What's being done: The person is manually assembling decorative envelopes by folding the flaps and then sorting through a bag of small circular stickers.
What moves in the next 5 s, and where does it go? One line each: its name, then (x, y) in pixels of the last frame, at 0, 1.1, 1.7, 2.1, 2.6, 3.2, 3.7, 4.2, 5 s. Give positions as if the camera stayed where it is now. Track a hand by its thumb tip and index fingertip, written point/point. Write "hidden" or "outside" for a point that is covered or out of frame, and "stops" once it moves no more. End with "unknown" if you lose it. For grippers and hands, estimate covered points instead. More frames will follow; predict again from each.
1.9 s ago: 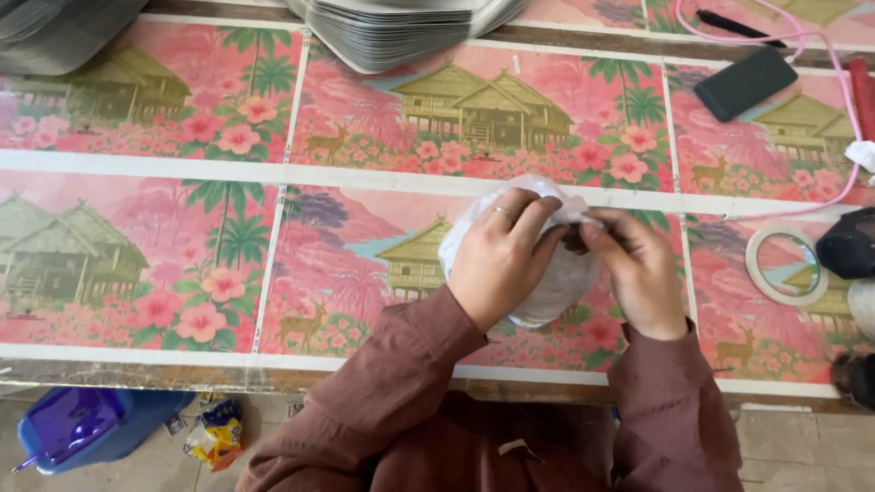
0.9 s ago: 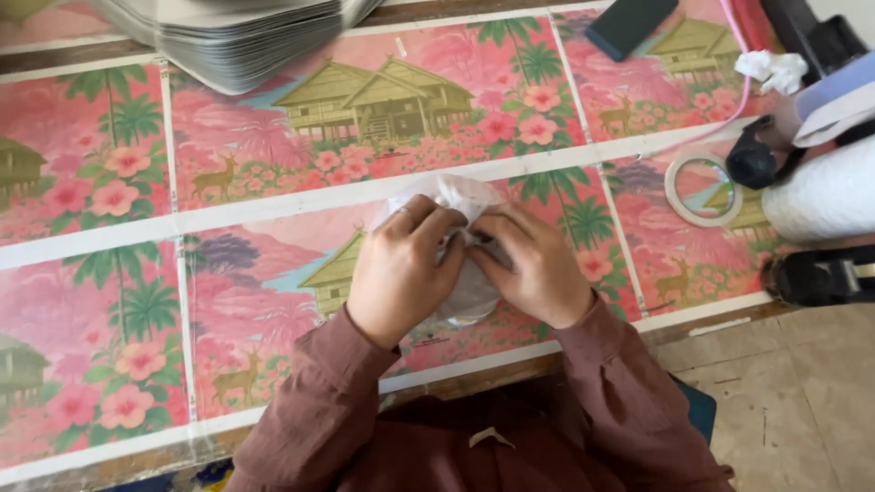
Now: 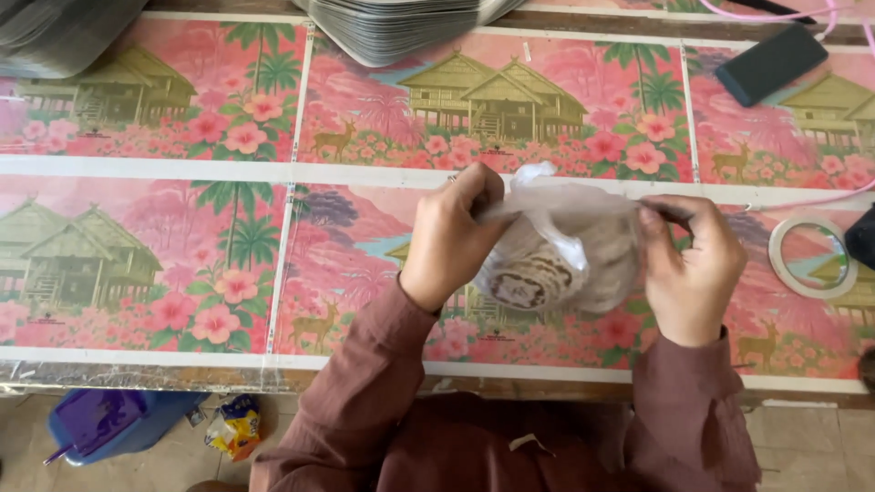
translucent plastic bag of stickers: (561, 249) (541, 234) (547, 247) (542, 266) (533, 270) (563, 256) (596, 250) (594, 267) (666, 248)
stack of white and gold stickers: hidden hidden hidden hidden (520, 294) (520, 294) (566, 265) (566, 287) (732, 261)
left hand: (516, 228)/(498, 214) (465, 154)/(453, 165) (489, 266)/(458, 287) (499, 302)/(501, 295) (477, 331)/(492, 274) (510, 273)/(488, 274) (528, 274)/(536, 241) (537, 289)/(526, 268) (605, 268)/(599, 238)
right hand: (636, 216)/(637, 214) (662, 185)/(674, 197) (573, 291)/(575, 261) (556, 336)/(558, 278) (547, 314)/(547, 288) (568, 322)/(564, 282) (602, 297)/(614, 265) (594, 302)/(607, 277) (730, 272)/(763, 271)

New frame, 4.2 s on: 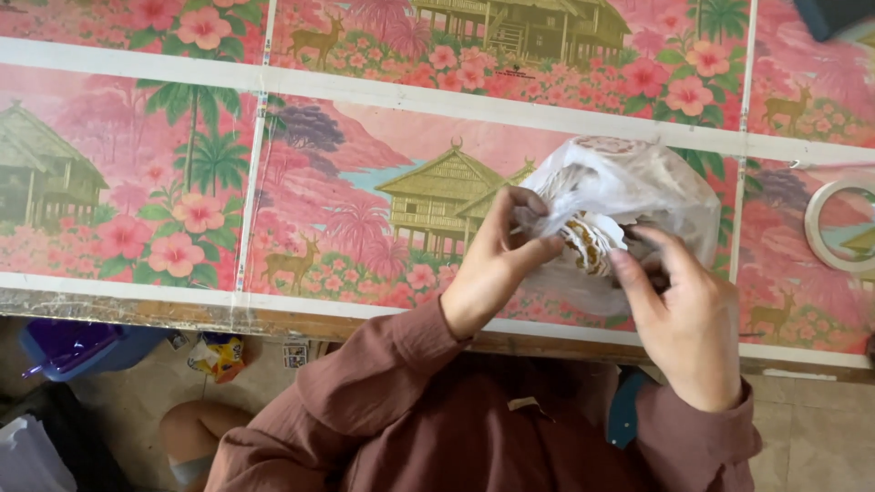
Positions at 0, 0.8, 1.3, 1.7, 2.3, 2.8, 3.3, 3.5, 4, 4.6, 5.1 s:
translucent plastic bag of stickers: (618, 219) (700, 202) (759, 166) stops
stack of white and gold stickers: (593, 241) (793, 224) (615, 229) (554, 203) (553, 218) (542, 200) (535, 197) (534, 208) (535, 214) (540, 215) (532, 206)
white and gold scalloped sticker: hidden hidden hidden hidden (578, 232) (578, 220) (561, 225) (577, 225) (579, 221) stops
left hand: (553, 239)/(542, 214) (628, 220)/(624, 185) (607, 273)/(612, 169) (547, 183)/(568, 151) (572, 215)/(571, 176) (563, 206)/(561, 162) (561, 201)/(555, 169) (560, 210)/(556, 183) (564, 213)/(562, 185) (572, 227)/(569, 185) (562, 212)/(557, 176)
right hand: (614, 259)/(633, 231) (775, 236)/(812, 237) (634, 242)/(614, 231) (640, 243)/(623, 232) (599, 238)/(613, 222) (587, 243)/(599, 245) (558, 254)/(570, 246) (586, 248)/(598, 247) (593, 244)/(604, 245) (603, 246)/(617, 245) (594, 252)/(611, 246)

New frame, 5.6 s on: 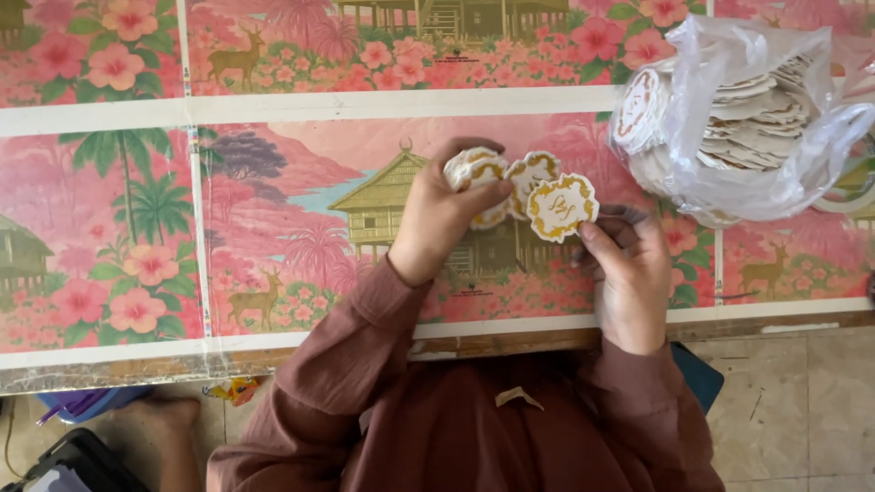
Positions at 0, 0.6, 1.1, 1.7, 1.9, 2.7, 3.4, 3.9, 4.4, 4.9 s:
stack of white and gold stickers: (477, 180) (464, 120) stops
white and gold scalloped sticker: (533, 182) (530, 160) stops
black tape dispenser: outside outside outside outside outside (797, 261) (845, 242) (871, 238) (868, 240) outside
thin white tape roll: hidden hidden (811, 267) (777, 235) (754, 225) stops
piece of clear tape: hidden hidden hidden hidden hidden hidden hidden (842, 386) (760, 363) (782, 357)
left hand: (520, 188)/(504, 148) (483, 111)/(450, 37) (469, 99)/(458, 49) (479, 108)/(470, 67) (479, 118)/(473, 75) (769, 344)/(795, 307) (837, 327)/(825, 295) (850, 321)/(829, 292) (825, 314)/(830, 278) (804, 393)/(801, 345)
right hand: (587, 226)/(607, 210) (583, 234)/(602, 206) (660, 302)/(657, 284) (767, 284)/(788, 264) outside (786, 334)/(818, 315) outside (866, 398)/(834, 394) (783, 366)/(767, 374) (782, 351)/(791, 365)

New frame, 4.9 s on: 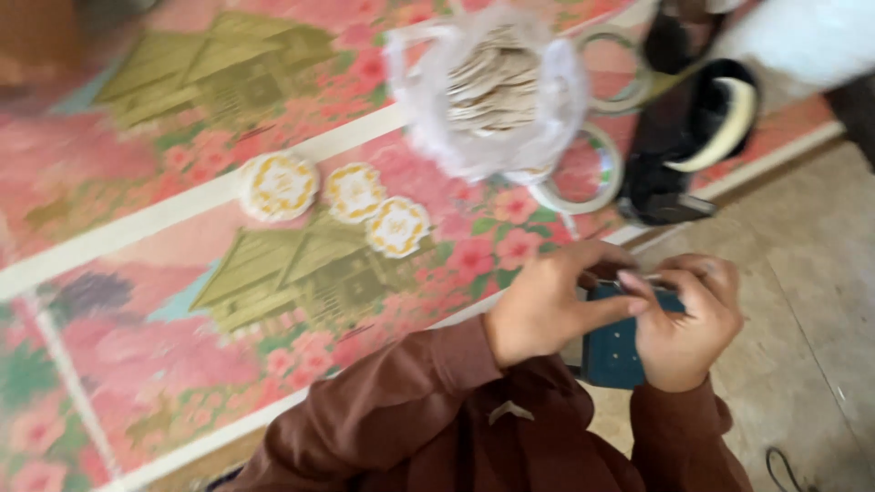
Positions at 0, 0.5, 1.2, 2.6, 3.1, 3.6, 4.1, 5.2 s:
piece of clear tape: (623, 280) (516, 274) (468, 313) (486, 292) (517, 265) (477, 293) (528, 271) (469, 302)
left hand: (638, 307)/(631, 264) (518, 306)/(506, 273) (493, 313)/(489, 327) (430, 271)/(486, 269) (383, 268)/(446, 254) (428, 342)/(470, 330) (442, 333)/(456, 312) (455, 362)/(480, 343)
right hand: (623, 275)/(644, 281) (515, 254)/(540, 243) (542, 222)/(553, 197) (509, 274)/(508, 276) (524, 259)/(504, 259) (493, 276)/(479, 279) (531, 270)/(515, 265) (483, 300)/(475, 274)

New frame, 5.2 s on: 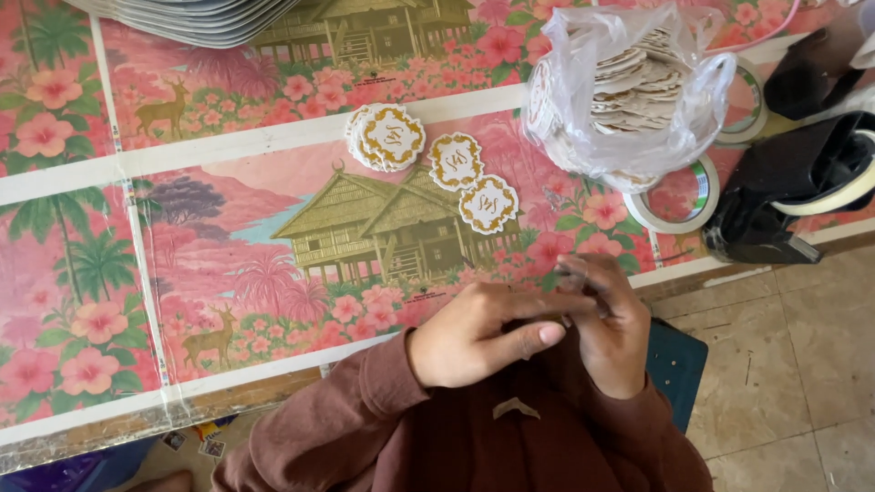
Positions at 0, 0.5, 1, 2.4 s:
left hand: (562, 332)/(581, 321) (554, 321)/(558, 302) (549, 307)/(567, 266) (537, 332)/(577, 302)
right hand: (568, 286)/(565, 260) (582, 298)/(572, 266) (575, 305)/(577, 292) (582, 280)/(557, 275)

